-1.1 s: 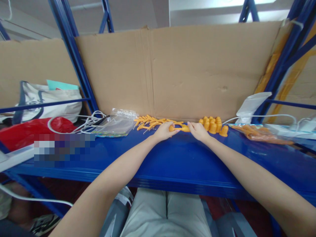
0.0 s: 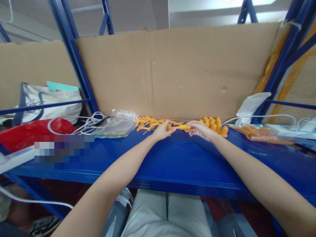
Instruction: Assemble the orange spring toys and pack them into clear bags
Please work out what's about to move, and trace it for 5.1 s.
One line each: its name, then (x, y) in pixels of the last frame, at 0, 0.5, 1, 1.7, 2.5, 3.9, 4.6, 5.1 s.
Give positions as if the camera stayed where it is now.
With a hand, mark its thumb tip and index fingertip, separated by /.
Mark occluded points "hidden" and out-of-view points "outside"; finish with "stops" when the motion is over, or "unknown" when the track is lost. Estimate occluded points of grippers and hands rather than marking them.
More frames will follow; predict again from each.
orange spring toy with cap: (181, 128) (194, 120) (191, 127) stops
orange T-handle with metal spiral: hidden hidden hidden (158, 123) (170, 133) (171, 129) (174, 131) (174, 130)
orange bell-shaped cap: (201, 123) (201, 123) (201, 123) (201, 123) (200, 126) (187, 132) stops
left hand: (175, 129)/(172, 125) (160, 130)/(161, 124) (155, 129)/(158, 123) (155, 126)/(162, 122) (167, 132)/(174, 131) (166, 130)/(169, 128) (170, 132)/(172, 128) (172, 133)/(173, 129)
right hand: (187, 123)/(187, 124) (194, 121)/(195, 118) (192, 131)/(187, 126) (201, 126)/(201, 119) (199, 129)/(199, 125) (190, 134)/(187, 133) (185, 134)/(181, 131) (186, 133)/(181, 127)

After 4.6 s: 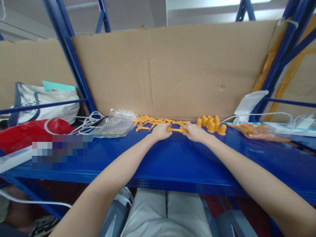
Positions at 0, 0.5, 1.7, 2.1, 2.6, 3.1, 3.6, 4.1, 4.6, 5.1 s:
orange T-handle with metal spiral: (173, 130) (173, 129) (172, 129) (172, 129) (172, 129) (172, 129) (172, 129) (174, 122) (186, 116) (189, 120)
orange bell-shaped cap: (184, 131) (185, 130) (183, 128) (183, 128) (183, 128) (182, 128) (183, 128) (184, 121) (195, 118) (196, 122)
left hand: (169, 131)/(171, 127) (171, 132)/(172, 128) (171, 132)/(171, 128) (171, 132)/(171, 128) (171, 132)/(171, 128) (172, 132)/(171, 128) (171, 132)/(171, 128) (171, 127)/(170, 116) (160, 129)/(163, 123) (169, 131)/(170, 130)
right hand: (184, 133)/(180, 130) (185, 132)/(180, 126) (183, 126)/(184, 130) (184, 123)/(184, 130) (184, 124)/(185, 130) (185, 128)/(185, 129) (185, 128)/(185, 128) (186, 123)/(186, 120) (194, 121)/(192, 115) (197, 125)/(194, 121)

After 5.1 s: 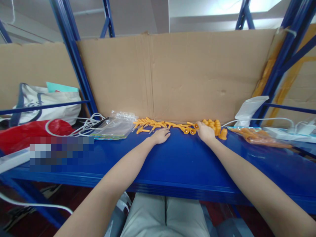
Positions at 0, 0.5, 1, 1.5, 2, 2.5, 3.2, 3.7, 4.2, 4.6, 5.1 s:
orange T-handle with metal spiral: hidden hidden hidden hidden (159, 125) (160, 125) (164, 133) (166, 134) (169, 133) (172, 132) (172, 131)
orange bell-shaped cap: hidden hidden hidden hidden hidden hidden hidden hidden (204, 135) (197, 132) (190, 133)
left hand: (169, 134)/(171, 133) (162, 132)/(163, 130) (162, 131)/(162, 128) (161, 132)/(162, 131) (158, 127)/(160, 128) (161, 121)/(162, 125) (158, 134)/(163, 130) (160, 133)/(162, 132) (164, 133)/(166, 130) (167, 132)/(169, 129) (167, 132)/(169, 129)
right hand: (198, 128)/(195, 124) (196, 133)/(191, 127) (195, 134)/(190, 127) (195, 133)/(190, 127) (195, 134)/(190, 127) (195, 134)/(190, 128) (196, 134)/(190, 128) (208, 125)/(208, 122) (201, 133)/(202, 132) (198, 134)/(195, 132) (190, 135)/(186, 133)

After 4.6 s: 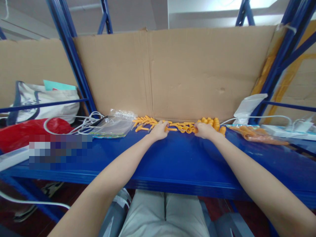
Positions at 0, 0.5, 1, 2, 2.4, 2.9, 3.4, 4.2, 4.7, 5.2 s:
orange bell-shaped cap: (196, 130) (189, 131) (185, 131) (186, 130) (185, 130) (186, 130) (184, 129) stops
right hand: (197, 132)/(194, 130) (189, 133)/(185, 131) (185, 132)/(179, 129) (187, 123)/(185, 129) (186, 126)/(185, 129) (189, 119)/(188, 136) (187, 125)/(188, 134) (185, 130)/(184, 128) stops

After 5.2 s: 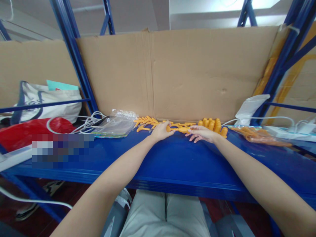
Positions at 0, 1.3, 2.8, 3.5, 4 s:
orange T-handle with metal spiral: (173, 129) (173, 129) (182, 124) hidden hidden
orange bell-shaped cap: (183, 130) (185, 130) (189, 127) hidden hidden
left hand: (174, 131)/(171, 127) (175, 131)/(171, 127) (157, 129)/(161, 126) (161, 130)/(161, 132) (169, 132)/(174, 132)
right hand: (186, 130)/(185, 130) (187, 124)/(185, 133) (185, 129)/(186, 126) (186, 132)/(184, 128) (186, 131)/(183, 128)

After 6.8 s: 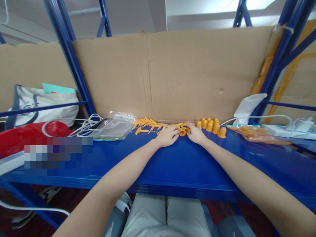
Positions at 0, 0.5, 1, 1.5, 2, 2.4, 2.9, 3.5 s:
orange bell-shaped cap: (199, 124) (199, 124) (199, 125) (198, 125) (197, 129) (195, 131) (192, 133) (191, 133)
left hand: (178, 135)/(180, 135) (178, 135)/(180, 131) (167, 130)/(172, 129) (160, 133)/(165, 131) (165, 137)/(170, 134) (166, 138)/(169, 137) (166, 136)/(169, 133) (166, 136)/(168, 133)
right hand: (188, 132)/(184, 125) (189, 134)/(183, 125) (199, 126)/(197, 120) (199, 127)/(196, 121) (196, 130)/(195, 126) (193, 133)/(191, 131) (195, 135)/(189, 132) (192, 135)/(188, 133)

